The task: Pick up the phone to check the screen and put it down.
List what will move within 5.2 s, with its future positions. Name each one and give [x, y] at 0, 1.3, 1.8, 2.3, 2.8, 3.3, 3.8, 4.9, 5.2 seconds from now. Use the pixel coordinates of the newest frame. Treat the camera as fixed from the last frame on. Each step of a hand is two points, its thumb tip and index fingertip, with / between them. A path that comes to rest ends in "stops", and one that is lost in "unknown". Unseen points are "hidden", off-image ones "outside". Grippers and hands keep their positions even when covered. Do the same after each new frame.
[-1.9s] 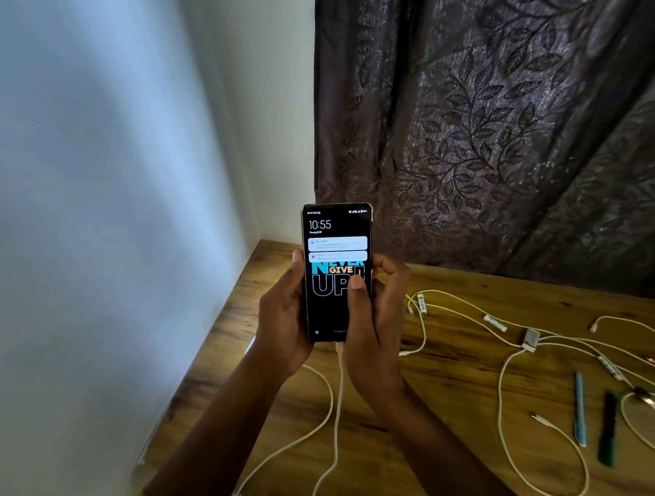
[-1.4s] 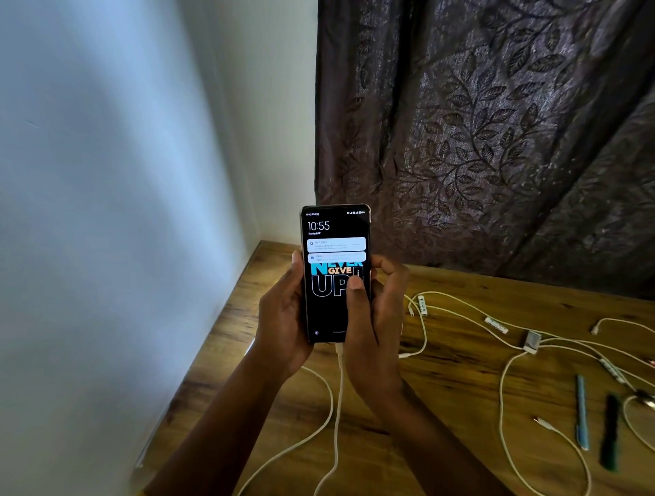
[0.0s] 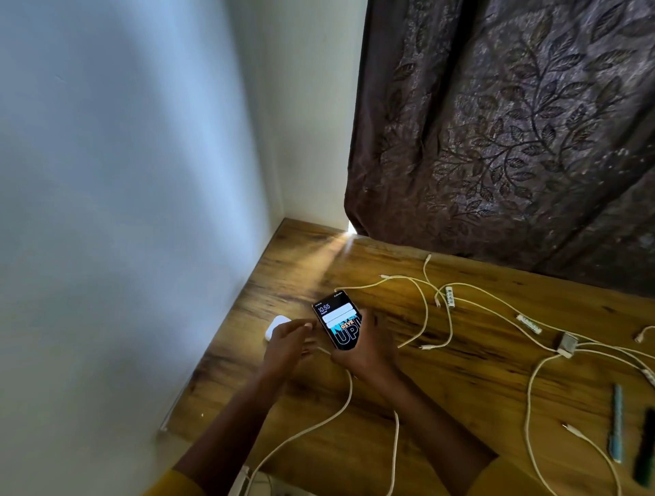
black smartphone: [341, 321] [344, 335] stops
white earbuds case: [276, 326] [280, 330] [279, 335] [293, 312] [306, 286] [302, 288] [295, 291] [279, 323] [278, 336]
left hand: [309, 328]/[318, 325] [291, 344]/[269, 324] [281, 352]/[277, 327] [293, 332]/[288, 295] [303, 307]/[292, 263] [295, 309]/[285, 263] [288, 312]/[279, 267] [275, 341]/[269, 308] [274, 350]/[269, 321]
right hand: [325, 352]/[359, 311] [300, 347]/[304, 332] [290, 347]/[295, 330] [301, 322]/[300, 289] [311, 305]/[321, 265] [305, 308]/[317, 266] [299, 311]/[310, 269] [285, 331]/[287, 305] [281, 343]/[286, 321]

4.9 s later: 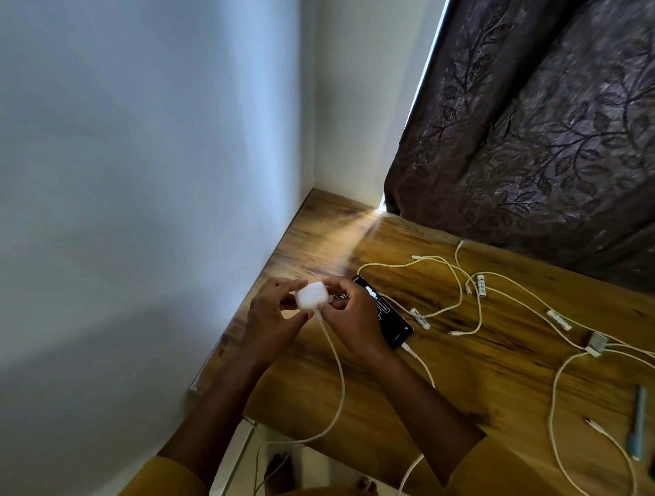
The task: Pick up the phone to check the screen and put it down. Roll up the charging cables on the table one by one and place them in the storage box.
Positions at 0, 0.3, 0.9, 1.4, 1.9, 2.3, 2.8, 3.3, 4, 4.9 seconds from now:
white earbuds case: [312, 296] [307, 308] [305, 314] [298, 312] stops
white charging cable: [551, 419] [551, 419] [551, 419] [551, 419] [551, 419] [551, 419] [554, 390] [561, 373] [581, 369] outside
left hand: [311, 313]/[307, 280] [306, 322]/[302, 293] [308, 328]/[301, 293] [348, 328]/[365, 313] [447, 358]/[468, 349] [535, 402]/[555, 392] [584, 436]/[592, 427] [618, 440]/[614, 449] [594, 397]/[596, 420] outside
right hand: [321, 305]/[324, 279] [313, 316]/[318, 294] [320, 321]/[320, 304] [376, 325]/[375, 309] [499, 376]/[491, 358] [597, 422]/[586, 401] [603, 426]/[604, 414] [605, 388]/[616, 383] [595, 399]/[601, 361] outside

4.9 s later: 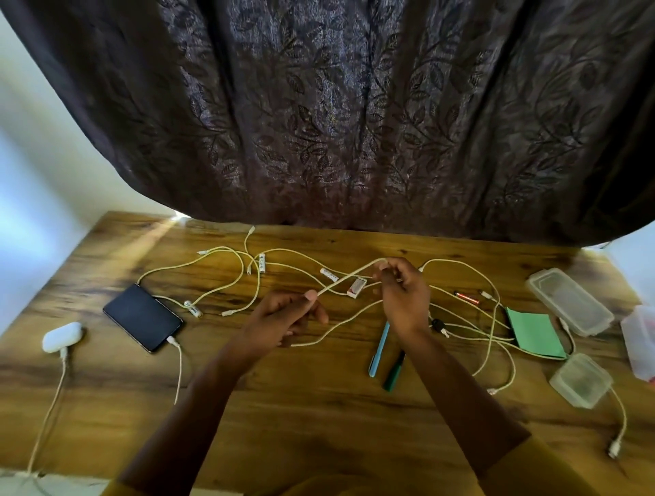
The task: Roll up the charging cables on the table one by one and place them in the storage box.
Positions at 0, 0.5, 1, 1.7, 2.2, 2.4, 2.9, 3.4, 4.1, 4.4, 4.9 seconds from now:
white charging cable: [346, 277] [334, 255] [317, 290] [356, 312] [340, 306] [337, 288] [338, 285] [346, 278] [335, 255] [344, 218] [328, 289]
left hand: [310, 292]/[324, 320] [294, 272]/[309, 293] [314, 282]/[318, 305] [330, 321]/[337, 337] [327, 318]/[326, 324] [327, 307]/[323, 296] [327, 284]/[328, 288] [311, 273]/[315, 275] [286, 263]/[296, 267] [301, 276]/[307, 277] [281, 281]/[296, 271]
right hand: [383, 262]/[374, 263] [355, 288]/[348, 286] [336, 282]/[329, 276] [389, 311]/[388, 295] [379, 300]/[376, 290] [363, 293]/[358, 280] [357, 294]/[354, 284] [404, 299]/[401, 306] [409, 284]/[408, 281] [373, 276]/[370, 275] [380, 303]/[369, 303]

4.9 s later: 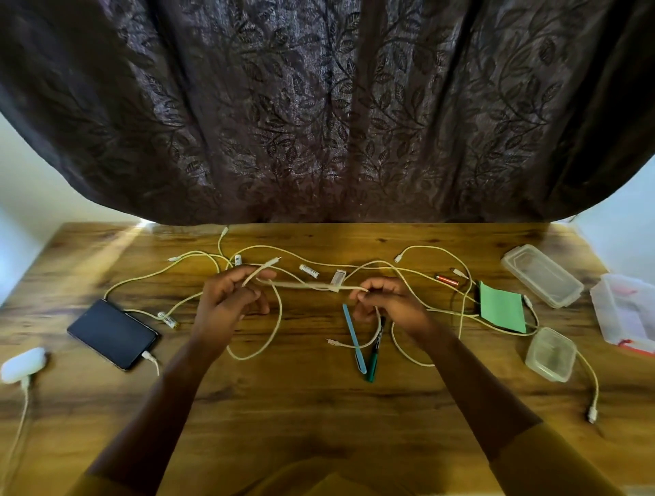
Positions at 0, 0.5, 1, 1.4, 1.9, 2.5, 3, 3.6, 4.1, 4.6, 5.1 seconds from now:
white charging cable: [307, 286] [298, 272] [306, 310] [312, 253] [298, 270] [315, 231] [278, 264] [311, 233] [276, 237] [250, 311] [250, 293]
left hand: [256, 284]/[272, 272] [258, 298]/[268, 300] [295, 301]/[303, 288] [290, 271]/[302, 303] [272, 260]/[279, 300] [250, 259]/[257, 299] [266, 255]/[270, 294] [253, 264]/[255, 298] [242, 269]/[266, 243] [242, 275]/[258, 248] [241, 256]/[240, 225]
right hand: [361, 296]/[351, 297] [346, 280]/[337, 290] [303, 314]/[300, 316] [340, 239]/[329, 236] [322, 271]/[308, 259] [386, 225]/[377, 223] [288, 257]/[285, 259] [375, 214]/[366, 216] [327, 267]/[322, 270] [269, 318]/[266, 328] [269, 327]/[266, 331]

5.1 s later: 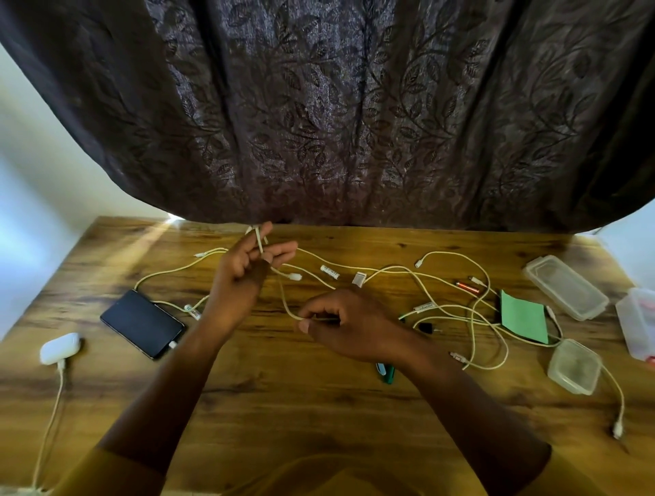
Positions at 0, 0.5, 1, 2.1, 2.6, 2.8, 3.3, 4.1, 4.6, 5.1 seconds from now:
white charging cable: [280, 288] [305, 255] [296, 251] [310, 256] [299, 227] [287, 217] [262, 221] [271, 249] [307, 287] [301, 299]
left hand: [273, 253]/[272, 224] [287, 258]/[316, 284] [276, 244]/[307, 249] [308, 265]/[317, 289] [281, 242]/[292, 268] [258, 223]/[279, 242] [227, 204]/[234, 205] [237, 215]/[240, 227] [293, 263]/[301, 285] [272, 243]/[330, 267]
right hand: [299, 321]/[295, 325] [321, 237]/[323, 241] [316, 273]/[311, 278] [312, 244]/[317, 252] [331, 230]/[325, 251] [325, 245]/[316, 262] [308, 303]/[296, 277] [353, 211]/[332, 223] [335, 226]/[325, 220] [292, 262]/[281, 264]

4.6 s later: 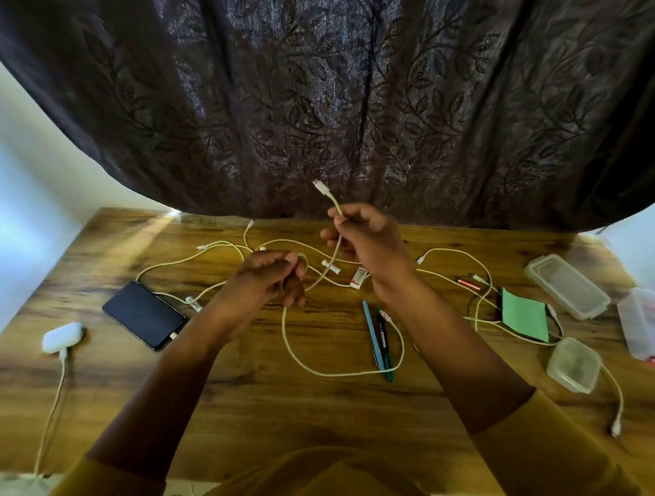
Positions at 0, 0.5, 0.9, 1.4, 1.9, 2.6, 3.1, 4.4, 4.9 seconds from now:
white charging cable: [309, 280] [303, 292] [293, 243] [275, 236] [242, 212] [307, 245] [267, 208] [290, 227] [278, 225]
left hand: [295, 256]/[303, 278] [275, 235]/[332, 261] [282, 242]/[294, 251] [255, 222]/[265, 229] [249, 211]/[269, 212] [288, 237]/[316, 267] [241, 195]/[268, 207] [261, 209]/[272, 252] [242, 214]/[261, 247]
right hand: [337, 220]/[328, 214] [294, 254]/[283, 257] [291, 281]/[293, 263] [307, 277]/[313, 278] [267, 320]/[270, 334] [299, 207]/[313, 215] [316, 247]/[307, 259] [317, 230]/[303, 230] [295, 237]/[287, 254]

